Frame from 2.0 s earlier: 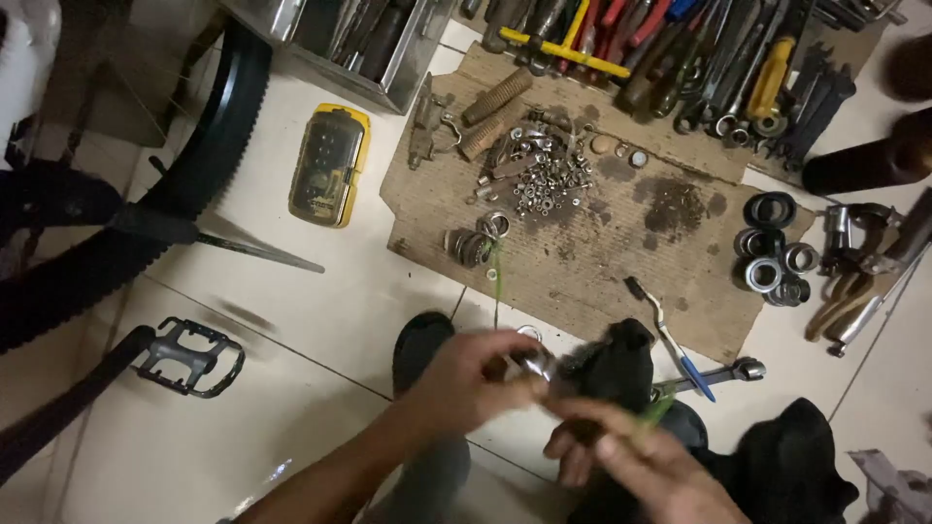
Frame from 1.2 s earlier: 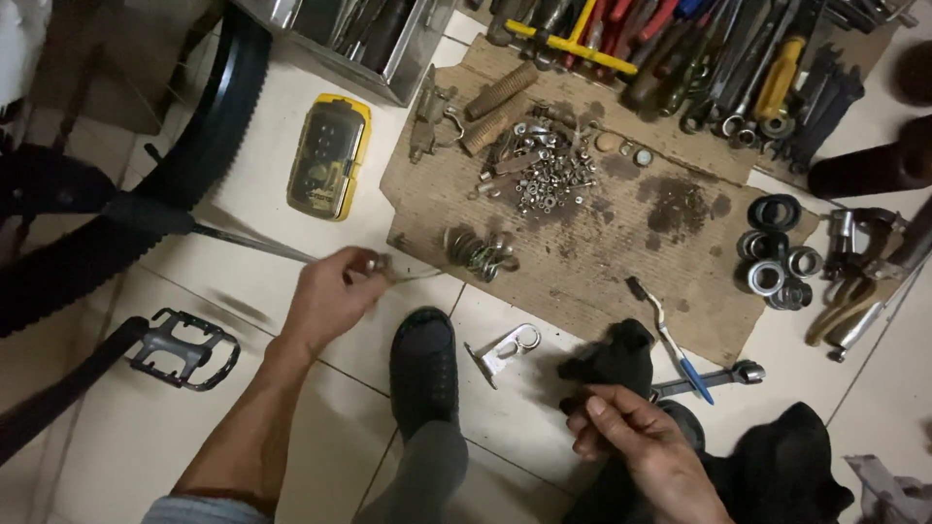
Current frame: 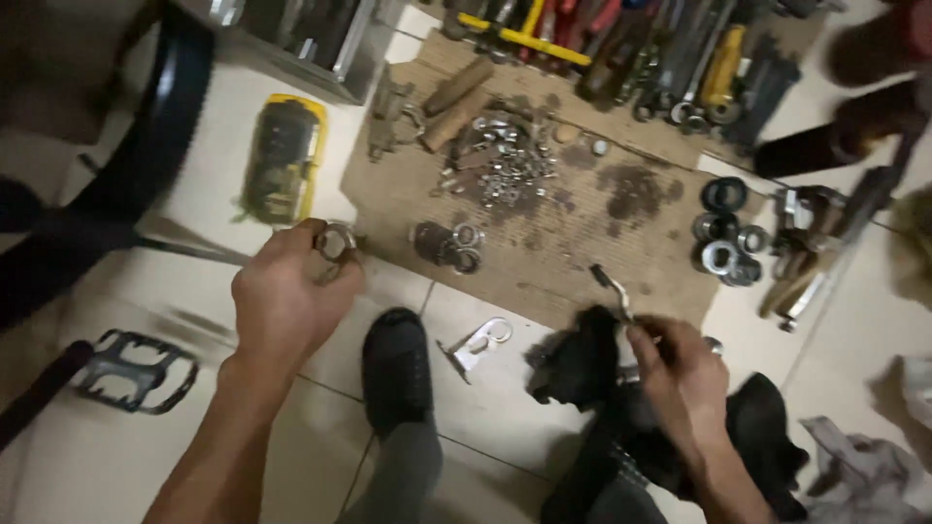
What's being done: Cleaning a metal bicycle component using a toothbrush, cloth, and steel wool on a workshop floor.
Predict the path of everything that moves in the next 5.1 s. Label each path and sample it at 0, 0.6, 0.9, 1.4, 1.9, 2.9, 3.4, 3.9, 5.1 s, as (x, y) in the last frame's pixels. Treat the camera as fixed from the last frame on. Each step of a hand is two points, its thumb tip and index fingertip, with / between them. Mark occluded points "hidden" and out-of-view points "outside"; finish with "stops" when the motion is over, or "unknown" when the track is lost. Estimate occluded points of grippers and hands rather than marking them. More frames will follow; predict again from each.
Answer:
shiny metal bearing cup: (335, 242) (525, 286) (546, 271) (563, 283) (569, 298) (573, 295) (560, 276) (566, 298) (572, 300)
green string: (262, 213) (332, 252) stops
blue and white toothbrush: (626, 309) (640, 306) (648, 316) (642, 312) (641, 306) (645, 305) (646, 312) (637, 311) (677, 306)
left hand: (342, 264)/(324, 230) (546, 313)/(526, 273) (558, 295)/(560, 263) (571, 307)/(569, 280) (574, 311)/(580, 290) (575, 323)/(574, 304) (565, 295)/(571, 262) (576, 318)/(585, 282) (581, 322)/(587, 282)
right hand: (636, 332)/(635, 323) (638, 335)/(638, 330) (645, 343)/(646, 322) (645, 337)/(640, 319) (642, 324)/(638, 311) (641, 319)/(635, 306) (646, 338)/(637, 326) (635, 336)/(630, 318) (660, 332)/(655, 309)

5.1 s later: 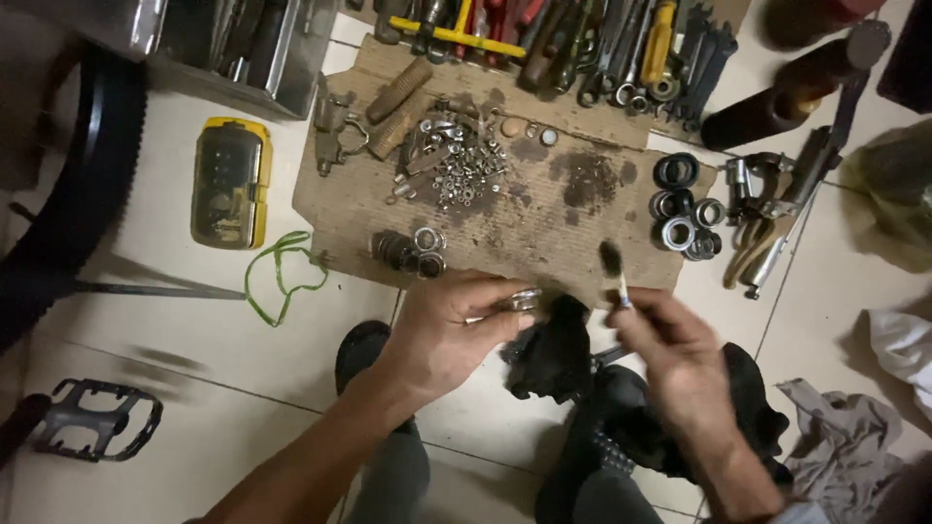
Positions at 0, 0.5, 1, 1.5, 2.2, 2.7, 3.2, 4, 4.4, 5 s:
shiny metal bearing cup: (520, 300) (537, 312) (547, 304) (534, 297) (547, 307) (553, 319) (542, 324) (539, 306) stops
blue and white toothbrush: (623, 294) (593, 299) (604, 304) (603, 311) (585, 316) (622, 313) (605, 343) (603, 318) (600, 313) (609, 312)
left hand: (530, 321)/(533, 280) (538, 325)/(544, 299) (545, 331)/(542, 300) (532, 319)/(527, 279) (551, 331)/(550, 291) (548, 333)/(558, 296) (549, 339)/(552, 317) (537, 326)/(537, 294) (545, 338)/(539, 300) (541, 330)/(543, 297)
right hand: (618, 320)/(611, 297) (558, 327)/(557, 320) (567, 326)/(565, 305) (614, 332)/(607, 306) (593, 326)/(587, 298) (572, 337)/(576, 291) (558, 340)/(553, 316) (618, 332)/(605, 311) (617, 324)/(609, 303) (589, 334)/(586, 291)

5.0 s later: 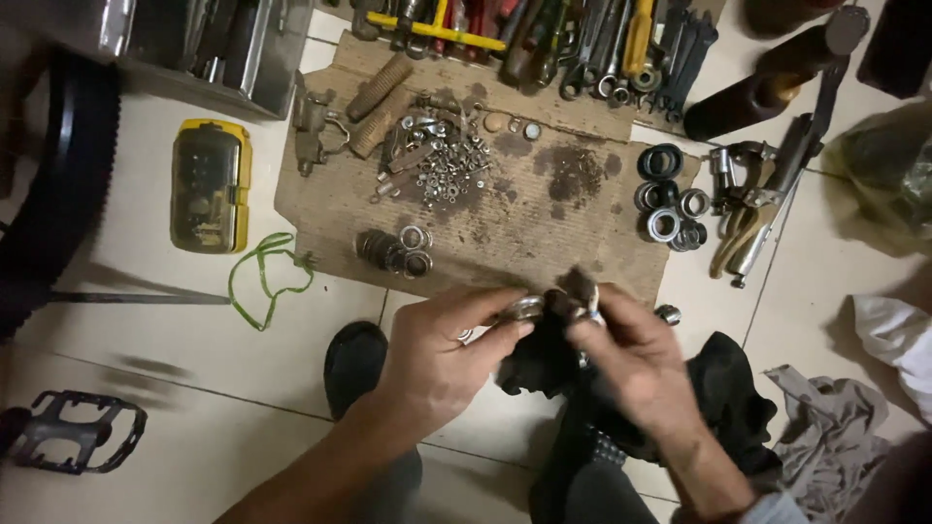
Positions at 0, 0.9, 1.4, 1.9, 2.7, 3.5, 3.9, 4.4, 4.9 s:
shiny metal bearing cup: (523, 309) (516, 299) (524, 310) (524, 314) (521, 302) (501, 283) (492, 285) (506, 330) (529, 381)
blue and white toothbrush: (593, 306) (591, 300) (586, 305) (563, 325) (585, 289) (621, 276) stops
small black cloth: (537, 358) (537, 358) (537, 358) (537, 358) (537, 358) (537, 358) (571, 358) (550, 376) (554, 375)
left hand: (524, 326)/(526, 293) (519, 319)/(524, 289) (526, 337)/(524, 293) (529, 334)/(538, 300) (521, 318)/(522, 288) (498, 294)/(498, 273) (496, 293)/(495, 274) (501, 335)/(509, 323) (527, 389)/(523, 370)
right hand: (574, 329)/(570, 285) (604, 320)/(588, 300) (605, 315)/(598, 291) (590, 331)/(577, 309) (601, 302)/(597, 291) (564, 343)/(593, 335) (597, 360)/(601, 362) (536, 406)/(555, 402) (531, 384)/(546, 333)

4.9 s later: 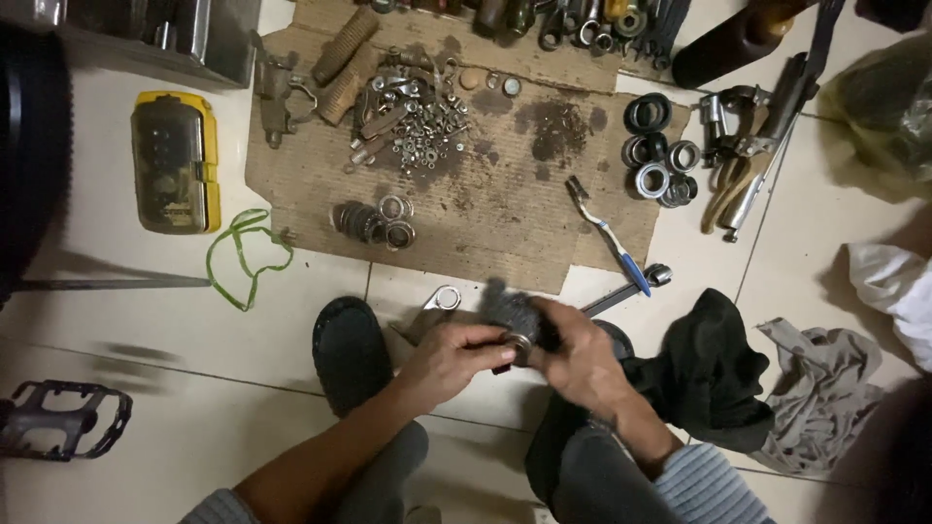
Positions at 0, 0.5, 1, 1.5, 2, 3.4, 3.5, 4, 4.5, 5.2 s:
shiny metal bearing cup: (515, 346) (518, 367) (509, 295) (520, 299) hidden (538, 297) (535, 295) hidden hidden (536, 301)
grey steel wool: (511, 311) (544, 287) (557, 290) (548, 277) (556, 293) (560, 293) (560, 286) (564, 278) stops
left hand: (513, 354)/(510, 336) (529, 368)/(529, 347) (509, 305)/(509, 275) (514, 303)/(526, 282) (520, 306)/(538, 284) (535, 318)/(541, 283) (532, 313)/(539, 274) (512, 296)/(535, 263) (537, 318)/(542, 280) (534, 319)/(544, 280)
right hand: (518, 350)/(531, 298) (549, 317)/(543, 286) (578, 305)/(580, 250) (527, 313)/(556, 240) (540, 303)/(552, 257) (577, 273)/(555, 260) (570, 278)/(550, 249) (535, 312)/(570, 226) (542, 300)/(557, 246) (554, 283)/(562, 238)

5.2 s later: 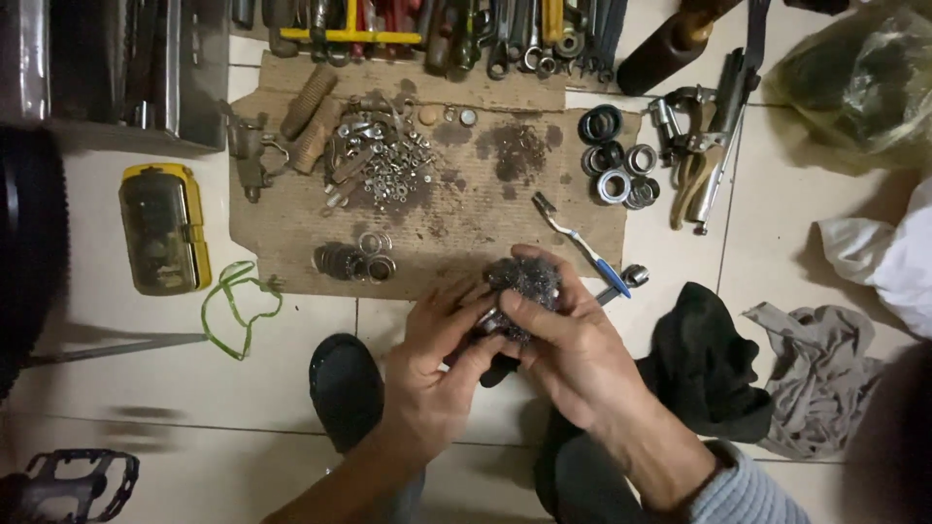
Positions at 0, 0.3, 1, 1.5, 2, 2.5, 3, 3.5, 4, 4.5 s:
grey steel wool: (523, 291) (522, 289) (524, 288) (528, 284) (538, 279) (539, 280) (532, 290) (530, 288) (543, 283) (542, 284)
left hand: (493, 334)/(497, 296) (480, 320)/(488, 300) (497, 328)/(499, 302) (502, 332)/(501, 298) (501, 334)/(497, 307) (503, 333)/(503, 303) (499, 336)/(497, 310) (499, 335)/(498, 301) (498, 330)/(496, 309) (498, 327)/(496, 305)
right hand: (509, 297)/(516, 254) (483, 318)/(525, 235) (506, 305)/(508, 260) (502, 312)/(519, 251) (509, 303)/(524, 248) (513, 298)/(530, 248) (517, 292)/(520, 261) (514, 303)/(519, 253) (510, 308)/(531, 245) (501, 306)/(528, 246)

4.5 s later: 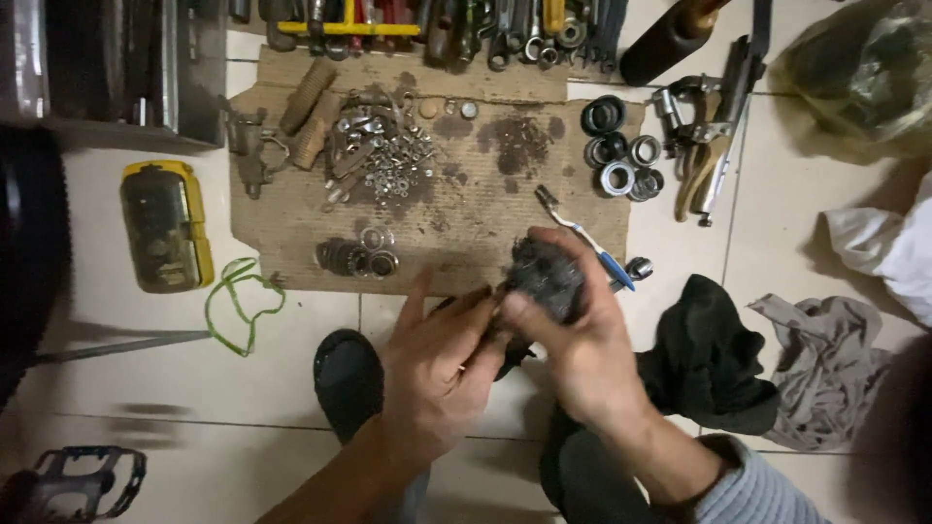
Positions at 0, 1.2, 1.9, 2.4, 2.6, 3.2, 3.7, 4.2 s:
shiny metal bearing cup: (499, 310) (495, 314) (481, 291) (492, 303) (486, 309) (471, 278) (471, 285) (435, 286)
grey steel wool: (545, 279) (537, 277) (562, 260) (535, 264) (531, 272) (555, 253) (525, 288) (546, 285)
left hand: (501, 323)/(499, 301) (507, 324)/(500, 295) (487, 307)/(487, 279) (495, 314)/(489, 279) (492, 320)/(489, 289) (476, 296)/(472, 264) (481, 298)/(477, 270) (446, 301)/(439, 279)
right hand: (504, 302)/(531, 241) (502, 298)/(524, 243) (541, 287)/(577, 201) (509, 270)/(524, 226) (496, 298)/(525, 230) (527, 271)/(561, 219) (526, 329)/(517, 276) (534, 307)/(536, 265)

